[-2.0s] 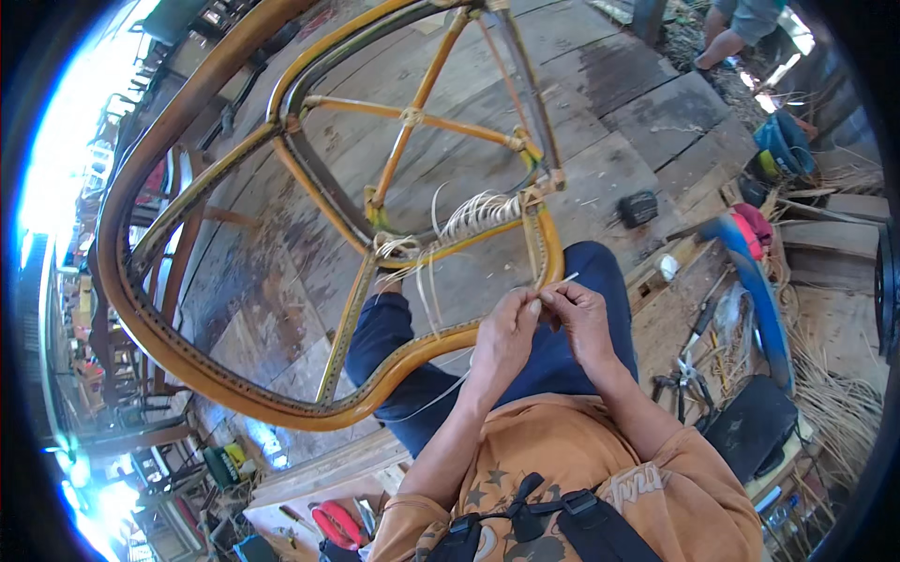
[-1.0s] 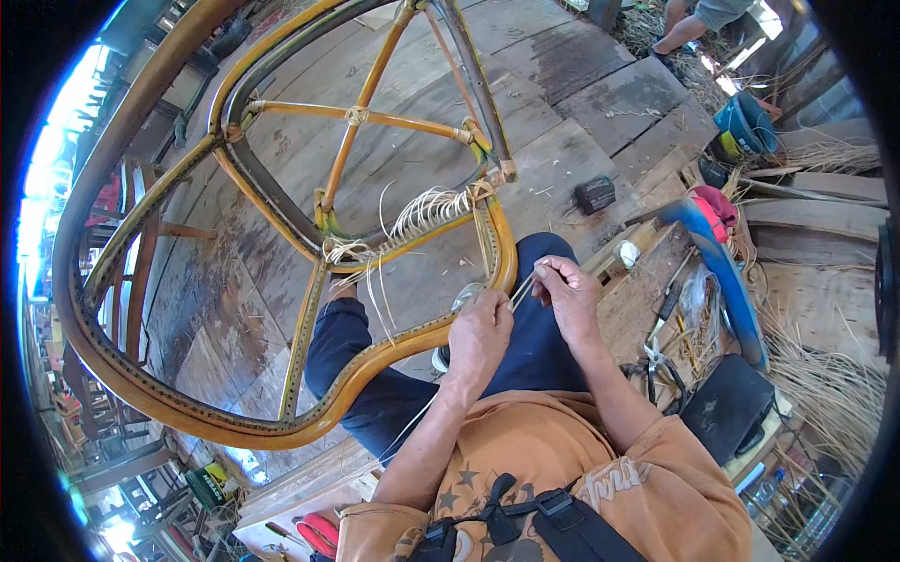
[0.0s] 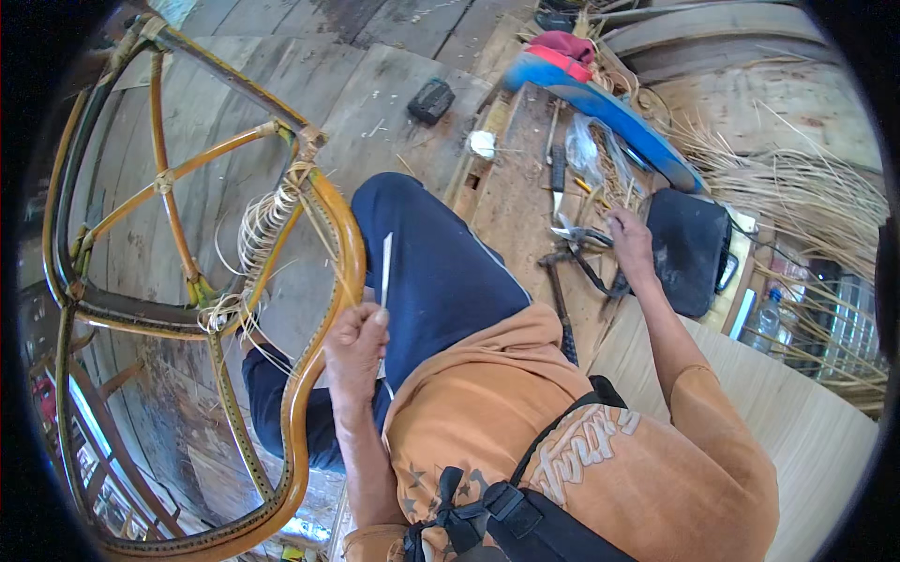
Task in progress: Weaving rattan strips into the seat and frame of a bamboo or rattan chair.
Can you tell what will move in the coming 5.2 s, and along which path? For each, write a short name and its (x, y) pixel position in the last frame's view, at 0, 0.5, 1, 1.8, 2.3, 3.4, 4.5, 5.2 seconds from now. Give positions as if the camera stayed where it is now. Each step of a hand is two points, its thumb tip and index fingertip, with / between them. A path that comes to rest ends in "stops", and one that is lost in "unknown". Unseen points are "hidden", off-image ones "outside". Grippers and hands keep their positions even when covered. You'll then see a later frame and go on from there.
long thin rattan strip: (385, 281) (404, 283) (415, 278) (372, 296) (368, 343) (319, 420) (343, 310) (330, 312)
black-handled shears: (591, 247) (581, 263) (573, 269) stops
small dark cutter: hidden hidden (620, 265) (371, 330) (366, 301) (540, 267) hidden hidden
left hand: (382, 311)/(385, 314) (392, 314)/(393, 322) (401, 314)/(405, 325) (368, 337)/(371, 341) (364, 376)/(372, 378) (319, 442)/(324, 442) (303, 314)/(307, 300) (301, 295)/(307, 285)
right hand: (614, 218)/(613, 211) (622, 256)/(622, 250) (616, 279)/(629, 264) (368, 350)/(367, 338) (371, 303)/(376, 298) (529, 241)/(538, 240) (330, 237)/(328, 243) (305, 260)/(302, 262)

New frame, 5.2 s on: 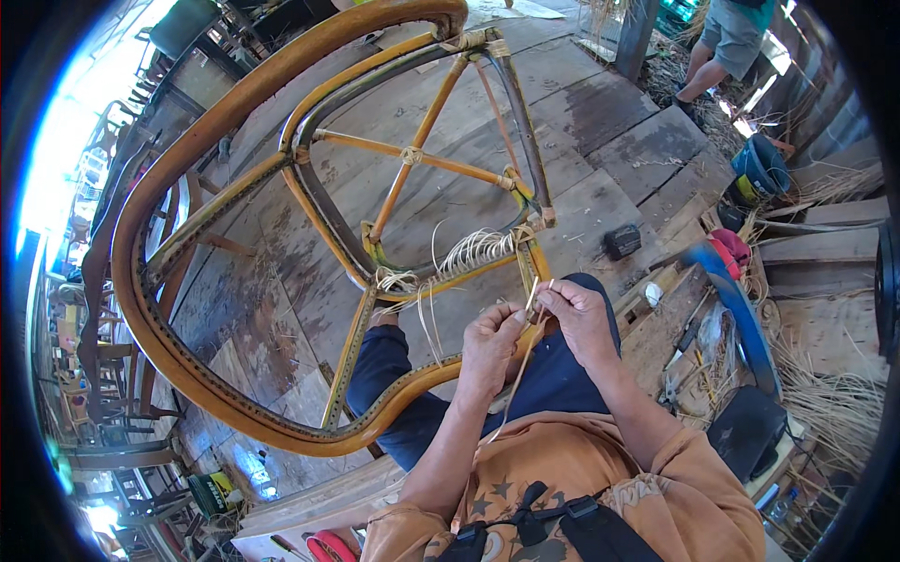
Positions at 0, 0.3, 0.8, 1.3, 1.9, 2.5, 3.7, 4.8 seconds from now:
long thin rattan strip: (532, 334) (533, 304) (544, 304) (555, 301) (548, 326) (543, 334) (628, 286) (628, 284)
small glue applicator stick: hidden hidden hidden hidden hidden hidden (659, 307) (642, 287)
left hand: (522, 311)/(526, 308) (526, 307)/(528, 307) (539, 314)/(540, 320) (552, 311)/(552, 307) (546, 322)/(549, 321) (541, 340)/(542, 340) (626, 288)/(625, 291) (625, 286)/(624, 289)
right hand: (543, 293)/(536, 292) (541, 289)/(537, 293) (553, 289)/(543, 288) (565, 291)/(565, 281) (560, 304)/(559, 299) (696, 312)/(694, 311) (669, 312)/(670, 315) (654, 299)/(655, 296)

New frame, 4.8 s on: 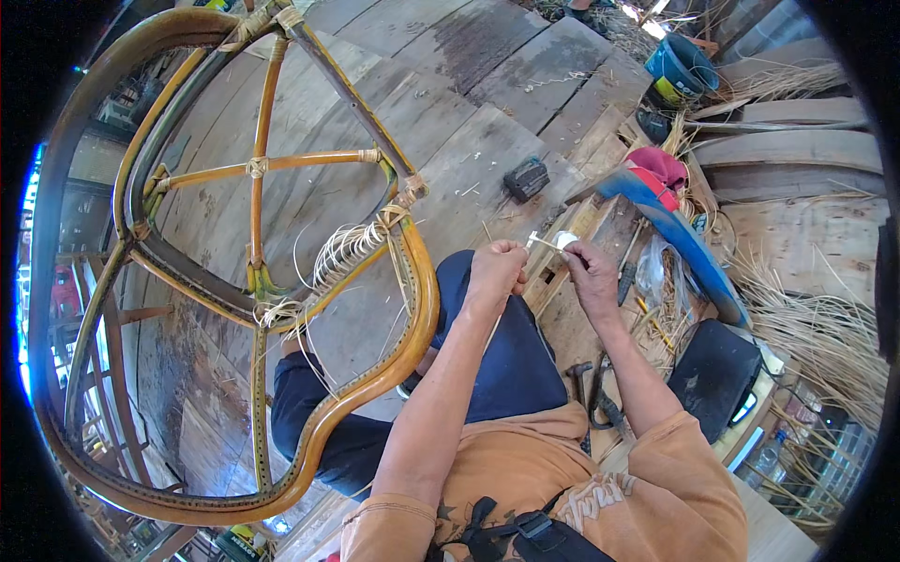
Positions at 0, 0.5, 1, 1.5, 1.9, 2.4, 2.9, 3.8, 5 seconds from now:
long thin rattan strip: (529, 246) (529, 245) (528, 247) (528, 245) (528, 244) (527, 243) (528, 246) (465, 277) (223, 360)
small glue applicator stick: (548, 244) (549, 244) (548, 246) (547, 251) (548, 243) (548, 247) (550, 250) (573, 256) hidden
left hand: (525, 251)/(525, 253) (526, 250)/(527, 251) (526, 253)/(527, 253) (524, 252)/(527, 253) (524, 252)/(526, 252) (524, 250)/(526, 253) (525, 253)/(527, 255) (464, 271)/(466, 270) (267, 321)/(268, 325)
right hand: (567, 256)/(568, 253) (564, 258)/(566, 254) (564, 260)/(566, 256) (561, 264)/(561, 269) (565, 256)/(565, 264) (562, 260)/(565, 266) (566, 262)/(567, 261) (578, 261)/(577, 257) (327, 315)/(305, 303)

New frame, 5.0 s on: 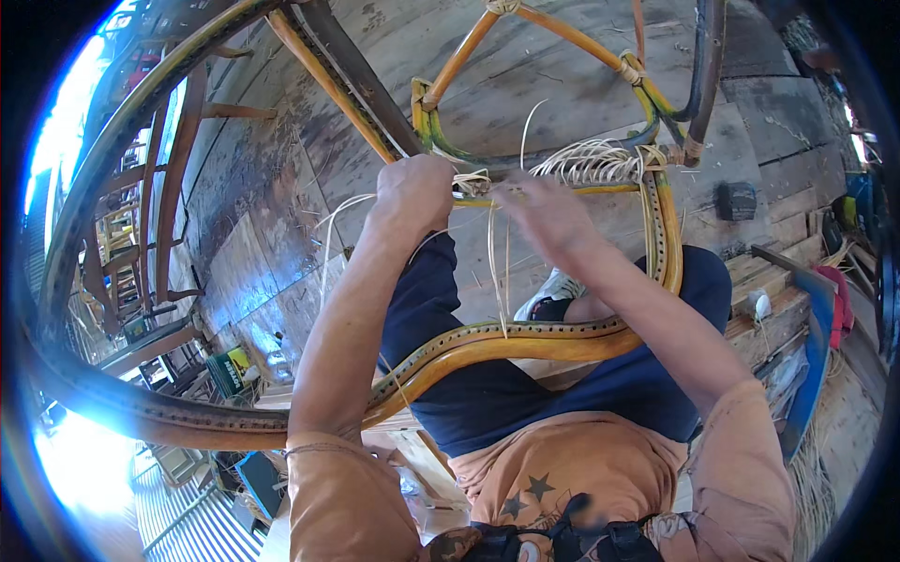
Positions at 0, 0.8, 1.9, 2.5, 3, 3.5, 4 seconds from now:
long thin rattan strip: (345, 208) (409, 190) (401, 188) (405, 171) (407, 171) (420, 170) (439, 271)
bunch of loose rattan strand ends: (499, 270) (588, 138) (590, 135) (585, 138) (571, 151) (569, 153) (588, 134)
left hand: (439, 186)/(434, 189) (483, 181)/(481, 182) (485, 178)/(483, 178) (491, 173)/(488, 174) (493, 169)/(483, 170) (495, 176)/(488, 176) (492, 203)/(487, 196)
right hand: (528, 221)/(509, 192) (533, 156)/(530, 160) (531, 152)/(529, 157) (533, 152)/(528, 156) (537, 149)/(536, 158) (540, 151)/(536, 159) (529, 157)/(524, 154)

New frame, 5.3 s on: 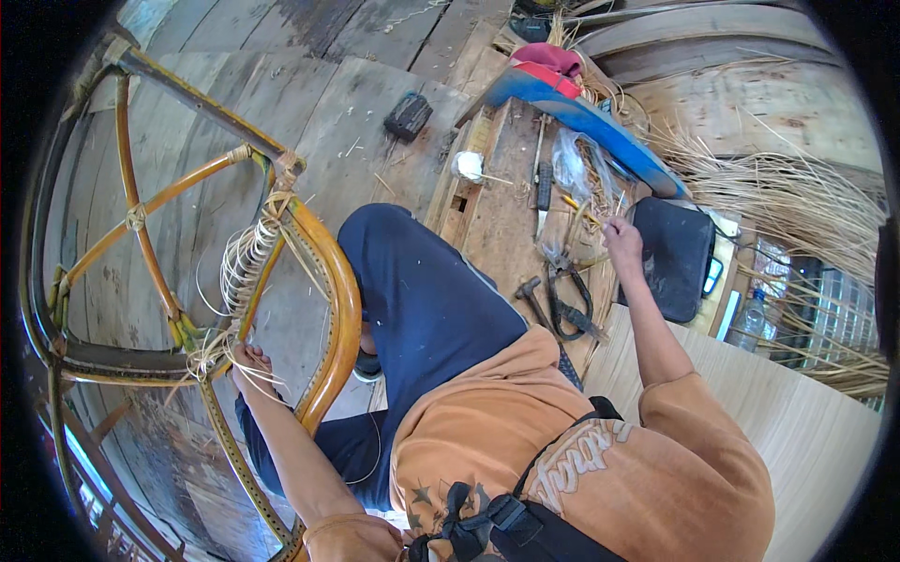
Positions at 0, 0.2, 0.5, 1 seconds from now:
right hand: (605, 225)/(604, 222) (594, 220)/(594, 216) (598, 195)/(597, 191) (591, 177)/(592, 172)

